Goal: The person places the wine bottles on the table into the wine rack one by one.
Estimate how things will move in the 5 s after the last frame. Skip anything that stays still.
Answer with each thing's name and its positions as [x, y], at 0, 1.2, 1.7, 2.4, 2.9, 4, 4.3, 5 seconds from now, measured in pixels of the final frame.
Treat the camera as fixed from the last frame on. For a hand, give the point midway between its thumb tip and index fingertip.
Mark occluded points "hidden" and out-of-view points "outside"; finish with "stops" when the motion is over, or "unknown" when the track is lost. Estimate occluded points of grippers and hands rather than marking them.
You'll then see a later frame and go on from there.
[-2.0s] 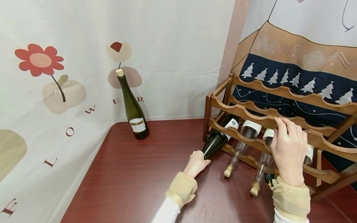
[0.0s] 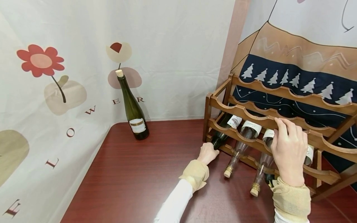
left hand: [210, 153] [209, 147] [208, 146] [209, 147] [209, 148] [210, 149] [210, 149] [186, 132]

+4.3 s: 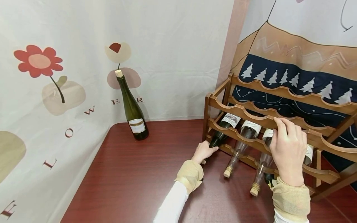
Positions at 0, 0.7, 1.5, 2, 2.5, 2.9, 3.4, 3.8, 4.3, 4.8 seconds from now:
left hand: [210, 149] [186, 132] [137, 114] [130, 104] [126, 100] [126, 99] [127, 101] [127, 102] stops

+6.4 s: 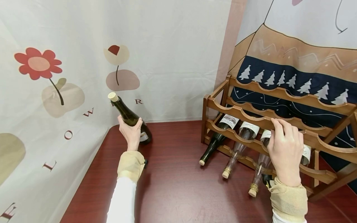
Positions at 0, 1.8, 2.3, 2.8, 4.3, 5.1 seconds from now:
olive green wine bottle with gold-and-white label: [133, 121] hidden [166, 141] [172, 145] [184, 139] [192, 132]
right hand: [270, 124] [216, 134] [202, 144] [193, 151] [208, 144] [216, 140]

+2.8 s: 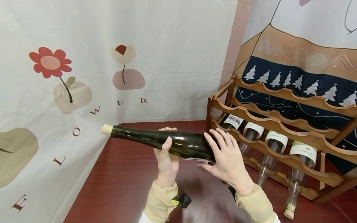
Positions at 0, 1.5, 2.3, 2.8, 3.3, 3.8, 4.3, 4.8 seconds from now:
olive green wine bottle with gold-and-white label: [176, 143] [188, 137] [196, 131] [195, 139] [193, 144] stops
left hand: [163, 135] [180, 134] [172, 135] [173, 134] [169, 135] [169, 138] [168, 139] [169, 141]
right hand: [197, 150] [212, 143] [219, 139] [216, 143] [212, 148] stops

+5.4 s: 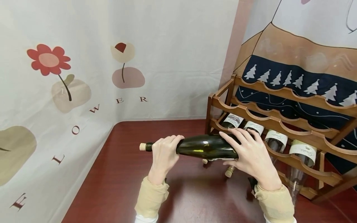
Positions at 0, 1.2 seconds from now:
olive green wine bottle with gold-and-white label: [199, 147] [241, 161]
left hand: [172, 143] [201, 161]
right hand: [219, 149] [326, 138]

